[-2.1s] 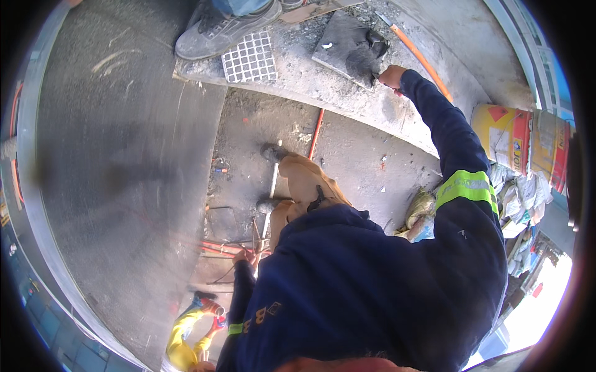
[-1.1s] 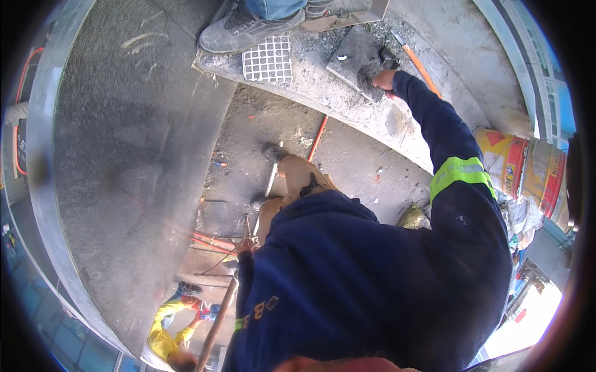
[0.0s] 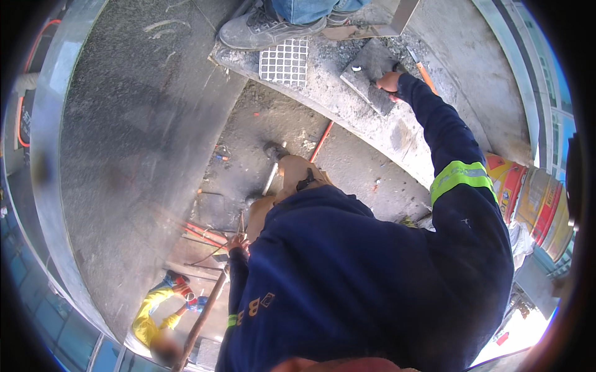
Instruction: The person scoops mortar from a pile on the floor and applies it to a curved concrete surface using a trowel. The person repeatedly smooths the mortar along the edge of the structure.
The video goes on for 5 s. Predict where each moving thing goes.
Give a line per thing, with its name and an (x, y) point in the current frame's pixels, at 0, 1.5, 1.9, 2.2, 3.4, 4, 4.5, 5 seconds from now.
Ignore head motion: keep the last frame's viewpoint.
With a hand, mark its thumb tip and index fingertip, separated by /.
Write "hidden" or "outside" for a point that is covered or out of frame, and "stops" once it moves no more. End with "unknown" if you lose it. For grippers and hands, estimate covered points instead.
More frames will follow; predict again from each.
small metal trowel with dark handle: (384, 86) (98, 224) (97, 222) (96, 219) (125, 196) (129, 206) (116, 205) (113, 208)
left hand: (236, 235)/(238, 234) (280, 273)/(283, 272) (280, 274)/(283, 273) (278, 272)/(280, 271) (267, 258)/(268, 258) unknown
right hand: (376, 85)/(385, 94) (99, 225)/(83, 221) (95, 225)/(82, 215) (98, 222)/(82, 216) (126, 208)/(113, 189) (96, 211)/(94, 179) (87, 210)/(85, 181) (82, 213)/(80, 188)

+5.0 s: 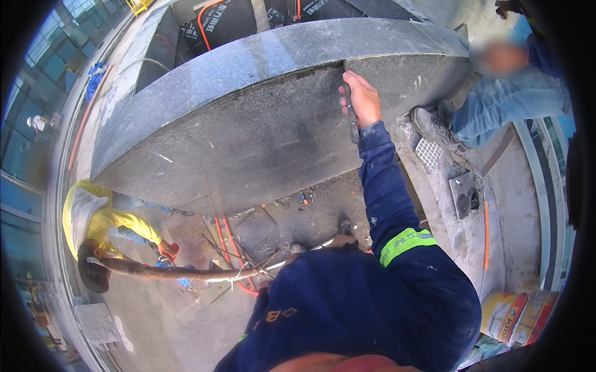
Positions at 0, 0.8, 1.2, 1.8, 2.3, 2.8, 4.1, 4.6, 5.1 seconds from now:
small metal trowel with dark handle: (349, 102) (323, 117) (343, 123) (340, 96) (333, 89) (327, 90) (343, 111) (333, 118) (311, 120)
right hand: (346, 75)/(344, 72) (311, 86)/(309, 82) (345, 100)/(326, 96) (330, 98)/(340, 80) (325, 89)/(333, 71) (317, 92)/(326, 73) (335, 81)/(336, 75) (321, 88)/(323, 81) (301, 88)/(302, 82)

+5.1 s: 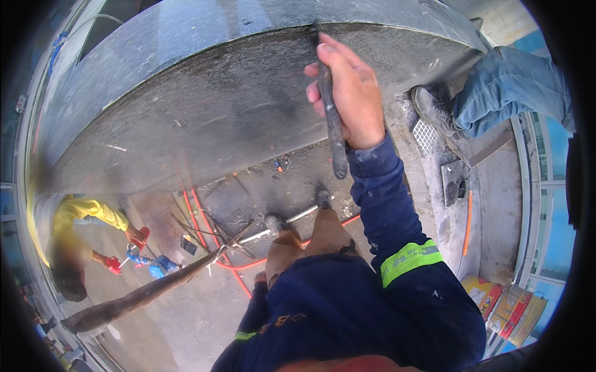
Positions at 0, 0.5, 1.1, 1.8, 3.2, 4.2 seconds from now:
small metal trowel with dark handle: (328, 98) (352, 96) (362, 86) (387, 65) (394, 84) (403, 96)
left hand: (270, 272)/(268, 273) (271, 276)/(270, 278) (270, 283)/(268, 284) (264, 284)/(261, 285) (261, 279)/(259, 278) (267, 272)/(266, 274)
right hand: (323, 50)/(317, 41) (351, 69)/(354, 48) (374, 69)/(367, 46) (374, 67)/(393, 53) (407, 62)/(399, 52) (405, 72)/(397, 60)

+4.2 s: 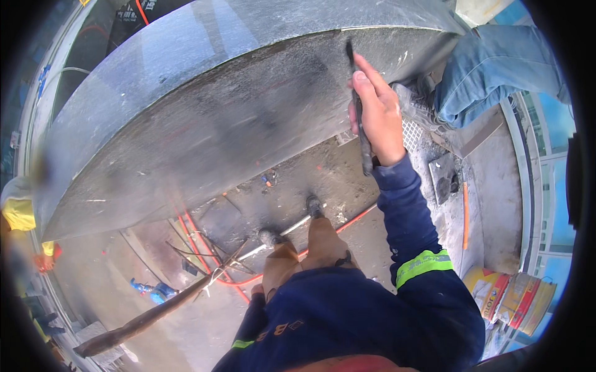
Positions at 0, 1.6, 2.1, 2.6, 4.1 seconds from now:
small metal trowel with dark handle: (359, 104) (346, 103) (367, 57) (354, 52) (396, 89)
right hand: (355, 77)/(350, 62) (339, 57)/(330, 49) (354, 60)/(371, 40) (337, 53)/(359, 34) (395, 63)/(382, 58)

